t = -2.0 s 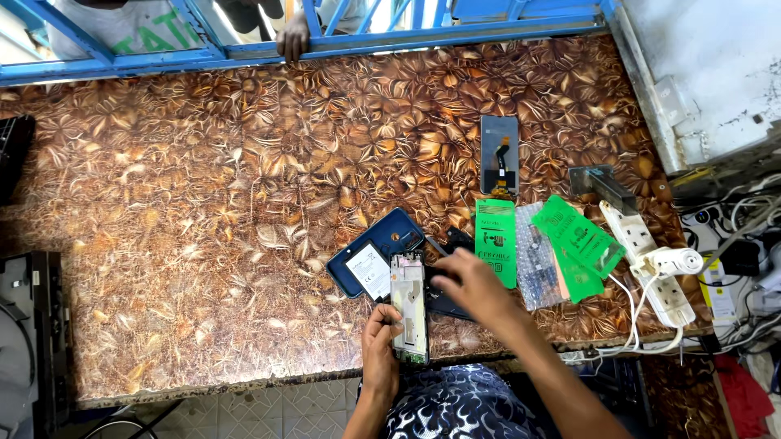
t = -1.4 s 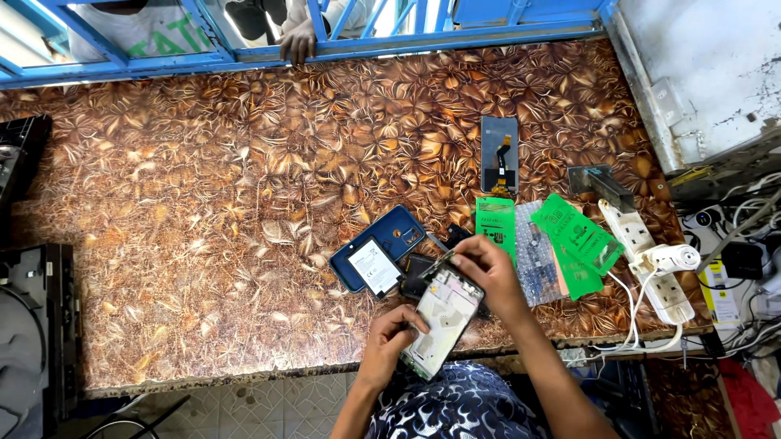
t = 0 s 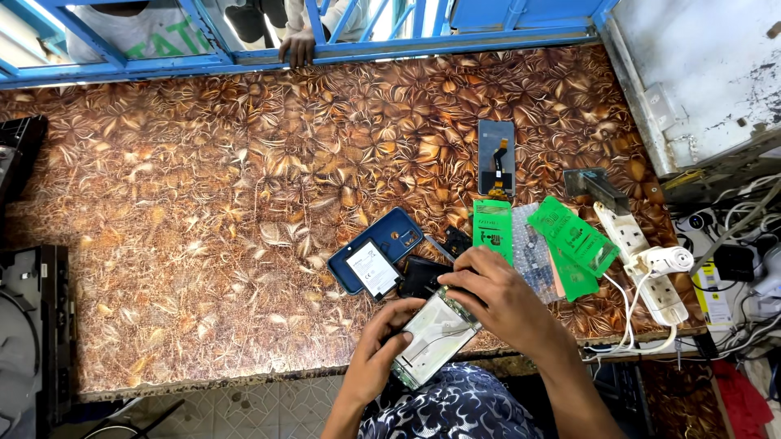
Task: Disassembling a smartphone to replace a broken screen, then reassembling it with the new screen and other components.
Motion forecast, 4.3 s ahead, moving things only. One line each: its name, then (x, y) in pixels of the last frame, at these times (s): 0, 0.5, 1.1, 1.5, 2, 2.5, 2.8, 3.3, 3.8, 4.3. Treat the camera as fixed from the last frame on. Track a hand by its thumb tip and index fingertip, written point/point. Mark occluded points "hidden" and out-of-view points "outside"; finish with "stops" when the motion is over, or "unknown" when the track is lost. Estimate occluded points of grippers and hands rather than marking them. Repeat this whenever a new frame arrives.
phone midframe chassis: (436, 337) (426, 324) (422, 367) (419, 366) (416, 361) (418, 364) (421, 370) (421, 366) (419, 369) (401, 345)
green phone motherboard: (458, 302) (445, 277) (417, 314) (415, 309) (410, 309) (411, 316) (413, 322) (409, 321) (407, 319) (378, 302)
left hand: (410, 337)/(426, 306) (403, 336)/(406, 311) (382, 319)/(431, 306) (386, 314)/(432, 317) (390, 318)/(415, 306) (414, 327)/(425, 318) (414, 328)/(425, 323) (411, 324)/(423, 317) (408, 322)/(424, 322) (380, 308)/(380, 325)
right hand: (447, 296)/(440, 279) (454, 289)/(450, 258) (428, 314)/(419, 300) (419, 323)/(418, 292) (421, 318)/(414, 291) (443, 302)/(423, 291) (440, 305)/(423, 299) (436, 315)/(417, 299) (438, 314)/(423, 308) (416, 339)/(413, 314)

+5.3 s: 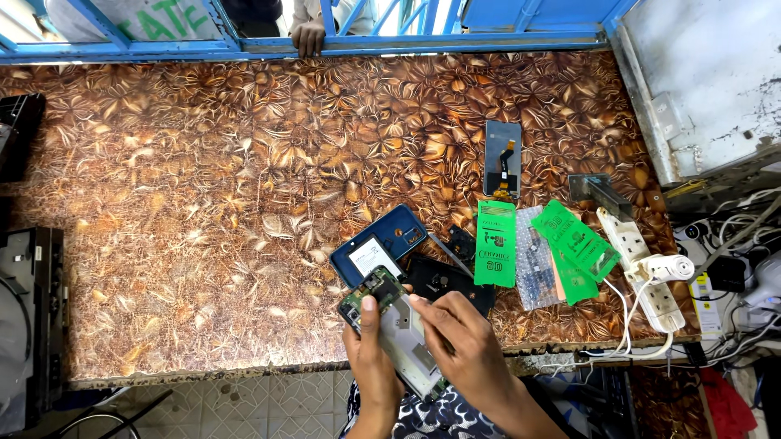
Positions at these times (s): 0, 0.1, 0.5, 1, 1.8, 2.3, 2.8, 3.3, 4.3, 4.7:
phone midframe chassis: (397, 335) (390, 331) (388, 327) (383, 327) (385, 328) (412, 345) (426, 356) (348, 343) (379, 355) (392, 340)
green phone motherboard: (370, 296) (362, 295) (355, 293) (348, 293) (348, 294) (388, 304) (407, 309) (318, 305) (373, 311) (388, 301)
blue phone case: (378, 245) (378, 245) (378, 245) (378, 245) (378, 245) (378, 245) (378, 245) (378, 245) (364, 238) (359, 220)
white-labelled phone battery: (373, 260) (373, 260) (373, 260) (373, 260) (373, 260) (373, 260) (373, 260) (373, 260) (368, 256) (362, 234)
black phone back housing: (449, 282) (449, 282) (449, 282) (449, 282) (449, 282) (449, 282) (449, 282) (445, 286) (442, 242) (449, 245)
left hand: (369, 303)/(370, 309) (359, 302)/(362, 311) (351, 299)/(389, 286) (343, 297)/(379, 284) (343, 296)/(383, 286) (384, 311)/(398, 311) (407, 315)/(408, 309) (324, 305)/(331, 301) (380, 312)/(374, 296) (399, 304)/(385, 289)
right hand: (423, 320)/(409, 292) (424, 326)/(407, 297) (426, 355)/(415, 309) (441, 335)/(444, 342) (442, 336)/(422, 319) (443, 305)/(427, 295) (430, 305)/(426, 304) (441, 319)/(445, 305) (387, 283)/(385, 268) (394, 256)/(388, 242)

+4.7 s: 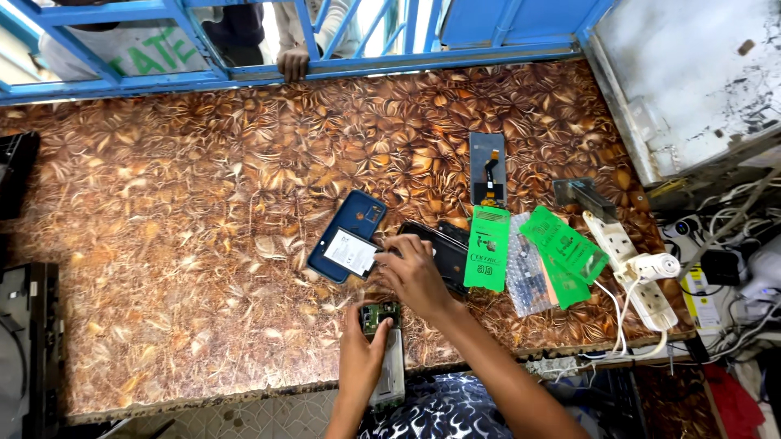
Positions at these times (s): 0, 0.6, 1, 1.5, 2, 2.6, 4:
bubble wrap sleeve: (530, 268) (532, 265) (532, 265) (547, 269) (581, 255) (365, 333) (333, 327)
left hand: (391, 319)/(377, 305) (392, 313)/(368, 292) (389, 311)/(367, 291) (384, 310)/(366, 292) (381, 307)/(362, 290) (329, 310)/(342, 283) (292, 313)/(308, 283)
right hand: (384, 272)/(377, 259) (511, 306)/(533, 283) (520, 302)/(556, 268) (566, 295)/(565, 277) (617, 283)/(628, 271) (424, 335)/(411, 317) (427, 342)/(425, 317)

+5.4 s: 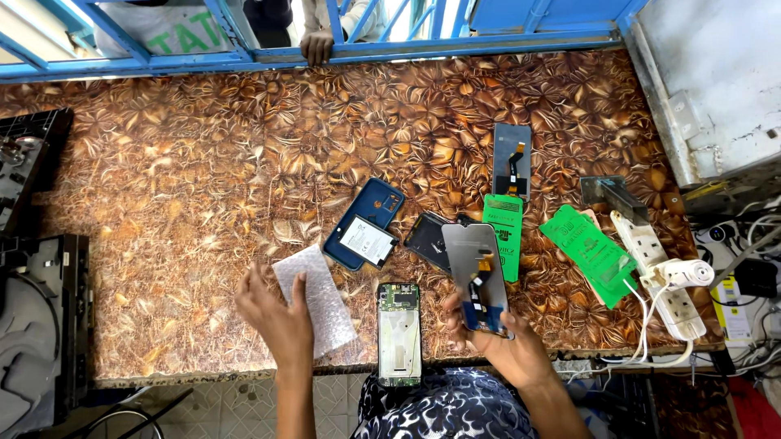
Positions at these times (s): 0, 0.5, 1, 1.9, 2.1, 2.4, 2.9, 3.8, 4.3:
phone midframe chassis: (399, 334) (404, 327) (410, 329) (428, 372) (426, 370) (427, 368) (415, 332) (366, 315) (365, 315)
replacement screen with orange flex cable: (476, 278) (488, 284) (490, 286) (473, 295) (467, 295) (456, 295) (478, 295) (495, 311) (488, 309)
left hand: (301, 274)/(253, 266) (441, 336)/(383, 297) (430, 336)/(394, 293) (425, 352)/(439, 319) (415, 349)/(426, 321) (423, 345)/(438, 310) (384, 327)/(410, 307) (327, 321)/(367, 269) (341, 331)/(338, 277)
right hand: (503, 313)/(458, 295) (530, 307)/(465, 287) (529, 304)/(466, 287) (512, 308)/(444, 300) (511, 309)/(437, 309) (495, 303)/(434, 301) (490, 336)/(471, 295) (501, 348)/(496, 304) (492, 352)/(499, 302)

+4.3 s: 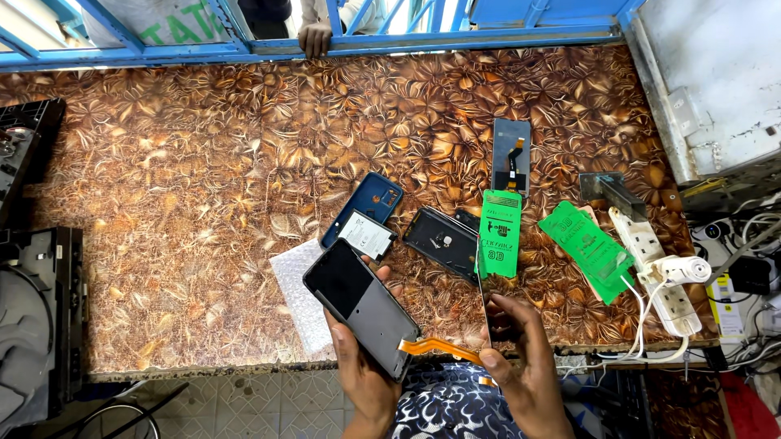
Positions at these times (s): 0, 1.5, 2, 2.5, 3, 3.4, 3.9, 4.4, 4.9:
phone midframe chassis: (362, 310) (377, 300) (374, 301) (372, 298) (370, 299) (366, 300) (357, 301) (358, 301) (365, 302)
replacement screen with orange flex cable: (486, 305) (442, 303) (427, 303) (426, 301) (415, 309) (418, 309) (408, 315) (404, 312) (414, 293)
left hand: (338, 326)/(336, 271) (374, 318)/(356, 264) (371, 317)/(354, 262) (365, 318)/(349, 262) (364, 318)/(349, 263) (360, 327)/(346, 267) (361, 336)/(337, 274) stops
right hand: (489, 348)/(497, 298) (447, 352)/(449, 299) (432, 348)/(436, 300) (447, 356)/(433, 300) (449, 356)/(422, 308) (432, 355)/(426, 301) (418, 357)/(417, 305) (413, 352)/(414, 303) (422, 342)/(430, 284)

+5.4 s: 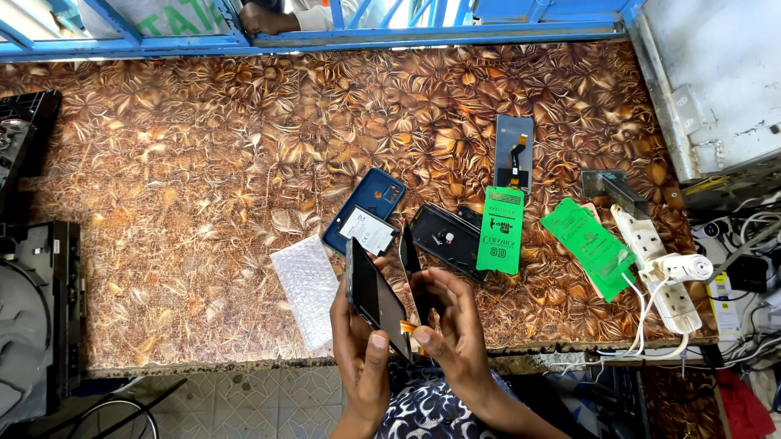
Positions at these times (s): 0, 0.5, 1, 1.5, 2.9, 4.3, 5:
replacement screen with orange flex cable: (415, 283) (412, 281) (411, 281) (409, 283) (403, 280) (380, 306) (385, 309)
left hand: (378, 337)/(357, 269) (380, 337)/(359, 269) (380, 329)/(362, 267) (378, 328)/(362, 266) (376, 324)/(360, 267) (356, 332)/(365, 276) (367, 317)/(375, 271)
right hand: (420, 330)/(430, 272) (415, 336)/(429, 273) (412, 338)/(431, 275) (411, 343)/(428, 277) (401, 344)/(426, 277) (380, 351)/(399, 296) (394, 348)/(405, 303)

